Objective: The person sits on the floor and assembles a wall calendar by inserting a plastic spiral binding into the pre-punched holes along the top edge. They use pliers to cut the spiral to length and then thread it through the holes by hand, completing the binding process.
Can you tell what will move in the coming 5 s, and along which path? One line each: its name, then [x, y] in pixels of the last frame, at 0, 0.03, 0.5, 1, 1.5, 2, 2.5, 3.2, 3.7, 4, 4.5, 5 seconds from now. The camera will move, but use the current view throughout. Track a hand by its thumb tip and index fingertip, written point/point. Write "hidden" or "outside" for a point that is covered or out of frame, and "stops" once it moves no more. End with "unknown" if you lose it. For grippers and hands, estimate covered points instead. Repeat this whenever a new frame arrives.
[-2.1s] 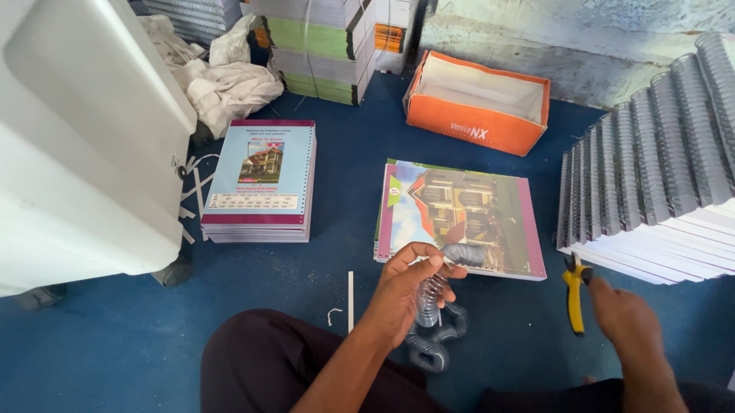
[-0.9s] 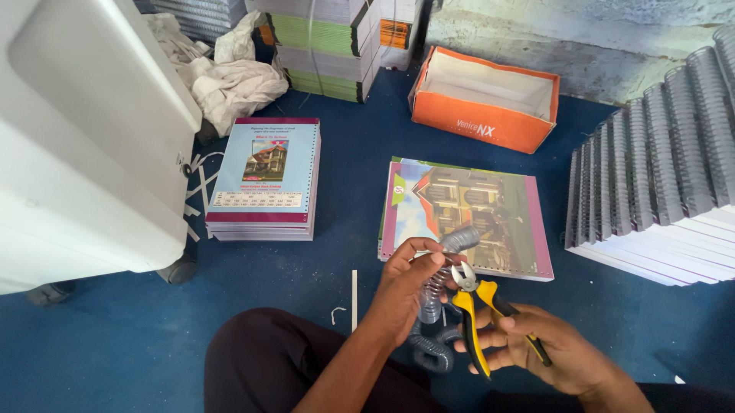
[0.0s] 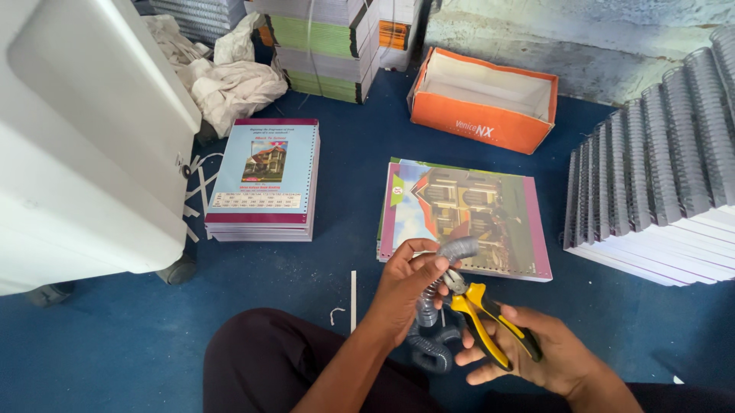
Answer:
yellow and black pliers: [479, 310] [479, 310] [477, 307] [505, 304] [594, 262] [561, 286] [585, 290] stops
short clear spiral piece: [458, 249] [458, 248] [462, 254] [462, 257] [468, 275] [466, 271] [463, 279] [468, 284] [481, 277] [487, 275] [489, 278] [503, 277]
long clear spiral coil: [432, 336] [432, 336] [433, 337] [448, 326] stops
left hand: [443, 260]/[440, 249] [444, 260]/[444, 248] [442, 256]/[457, 258] [443, 259]/[454, 257] [456, 288]/[459, 268] [456, 281]/[452, 266] [467, 293]/[464, 264] [472, 301]/[476, 272] [463, 291]/[464, 280] [450, 282]/[463, 269] [434, 277]/[445, 277] [468, 293]/[453, 284]
right hand: [505, 304]/[460, 319] [502, 303]/[460, 320] [468, 327]/[464, 331] [489, 325]/[485, 318] [580, 277]/[576, 282] [542, 303]/[570, 293] [562, 280]/[569, 278] [500, 289]/[493, 289] [520, 282]/[510, 280] [541, 265]/[536, 286] [562, 262]/[554, 278] [579, 257]/[570, 271]

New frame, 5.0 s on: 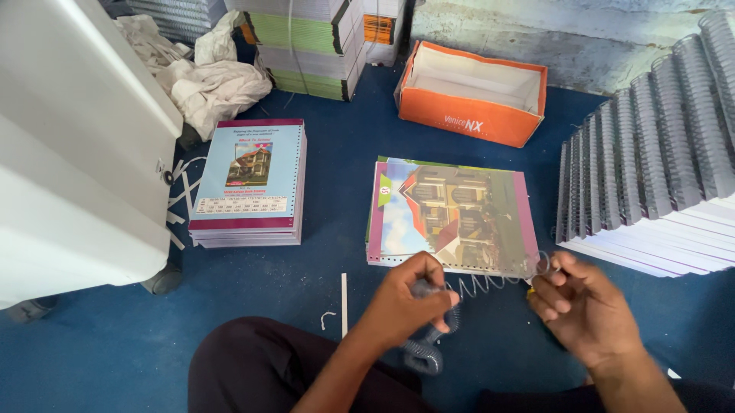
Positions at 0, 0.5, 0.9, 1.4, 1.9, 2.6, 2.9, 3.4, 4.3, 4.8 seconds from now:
short clear spiral piece: [491, 279] [468, 252] [471, 243] [478, 249] [477, 274] [458, 270] [454, 281] [470, 278] [481, 272] [469, 256]
left hand: [455, 297]/[441, 288] [349, 229]/[344, 230] [302, 217]/[299, 221] [347, 228]/[347, 230] [446, 273]/[442, 279] [439, 263]/[446, 265] [444, 268]/[449, 267] [450, 277]/[451, 267] [411, 274]/[417, 275] [382, 235]/[388, 244]
right hand: [568, 255]/[560, 271] [618, 258]/[615, 265] [671, 266]/[667, 271] [632, 253]/[631, 260] [525, 257]/[529, 270] [501, 287]/[499, 277] [474, 297]/[467, 281] [499, 281]/[492, 274] [573, 250]/[565, 254] [556, 254]/[551, 260]

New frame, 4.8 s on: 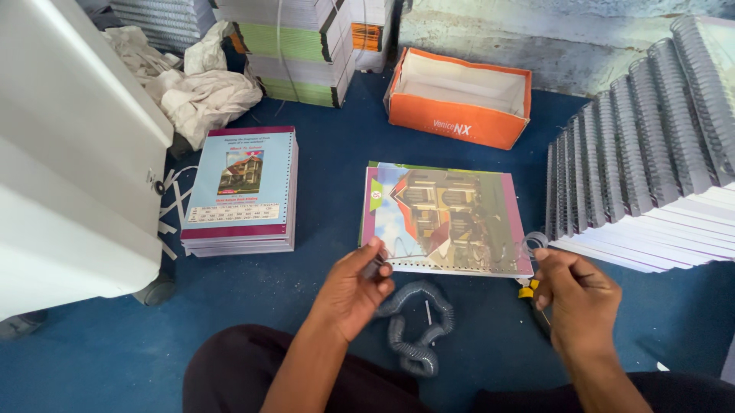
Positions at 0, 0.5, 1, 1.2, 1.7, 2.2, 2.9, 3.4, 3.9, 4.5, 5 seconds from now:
short clear spiral piece: [459, 257] [448, 237] [433, 235] [438, 231] [481, 261] [463, 252] [461, 268] [470, 267] [475, 262] [463, 252] [438, 230]
left hand: [373, 239]/[379, 248] [268, 222]/[276, 226] [208, 230]/[217, 228] [244, 219]/[254, 224] [434, 282]/[435, 280] [444, 286]/[446, 274] [460, 303]/[459, 284] [452, 287]/[436, 284] [449, 290]/[453, 286] [355, 233]/[364, 236] [266, 212]/[267, 213]
right hand: [544, 252]/[539, 258] [617, 246]/[611, 248] [645, 243]/[640, 246] [616, 244]/[612, 247] [530, 248]/[524, 248] [511, 261]/[523, 249] [471, 292]/[467, 274] [477, 290]/[474, 278] [479, 287]/[475, 276] [547, 251]/[538, 256] [615, 244]/[604, 245]

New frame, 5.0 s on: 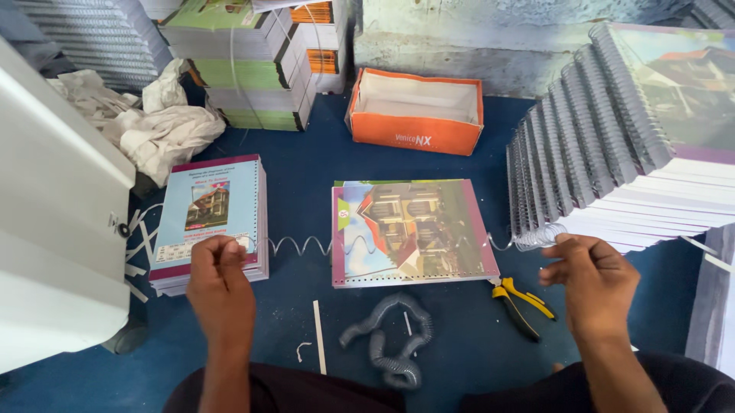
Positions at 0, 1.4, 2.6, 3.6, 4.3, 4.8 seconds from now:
short clear spiral piece: [402, 243] [373, 248] [372, 264] [317, 265] [300, 270] [313, 283]
long clear spiral coil: [396, 338] [396, 338] [396, 338] [371, 326] [436, 293] [465, 323]
left hand: [231, 241]/[233, 242] [100, 261]/[105, 257] [320, 268]/[351, 274] [307, 274]/[322, 265] [306, 274]/[312, 265] [313, 280]/[319, 282]
right hand: [569, 240]/[559, 242] [618, 239]/[611, 242] [387, 268]/[385, 264] [401, 357]/[386, 329] [469, 320]/[468, 308] [383, 324]/[387, 303]

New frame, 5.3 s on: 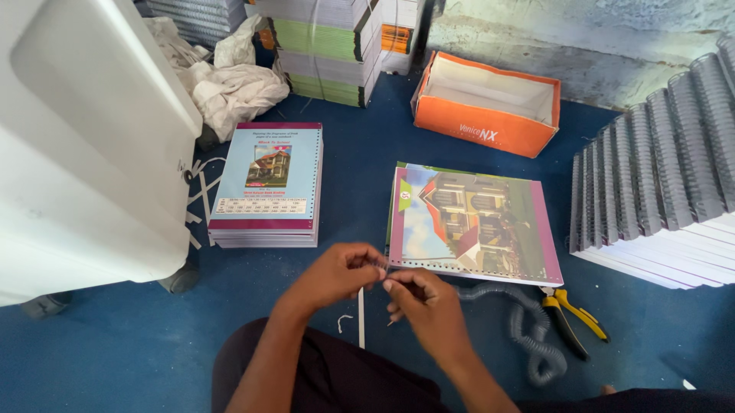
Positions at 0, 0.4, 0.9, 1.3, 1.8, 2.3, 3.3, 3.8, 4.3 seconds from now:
short clear spiral piece: [374, 266] [371, 275] [373, 273] [370, 277] [368, 273] [367, 270] [348, 296] stops
right hand: [390, 285]/[384, 280] [402, 281]/[398, 292] [407, 274]/[396, 283] [391, 284]/[384, 282] [388, 285]/[380, 288] [409, 279]/[402, 285] [391, 277]/[384, 279] [389, 273]/[383, 274] [385, 275]/[383, 277]

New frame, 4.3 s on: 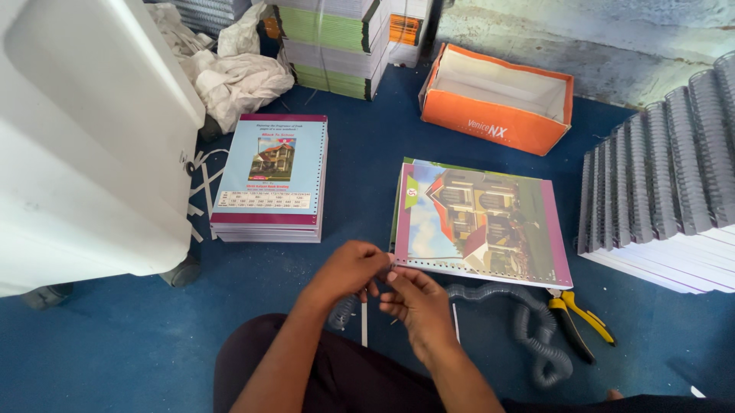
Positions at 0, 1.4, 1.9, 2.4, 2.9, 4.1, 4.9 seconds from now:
short clear spiral piece: [353, 297] [363, 289] [361, 288] [362, 288] [361, 288] [366, 288] [360, 280]
right hand: [392, 275]/[390, 276] [400, 268]/[393, 270] [396, 267]/[389, 270] [400, 272]/[393, 275] [402, 270]/[394, 273] [401, 262]/[391, 279] [397, 270]/[395, 278]

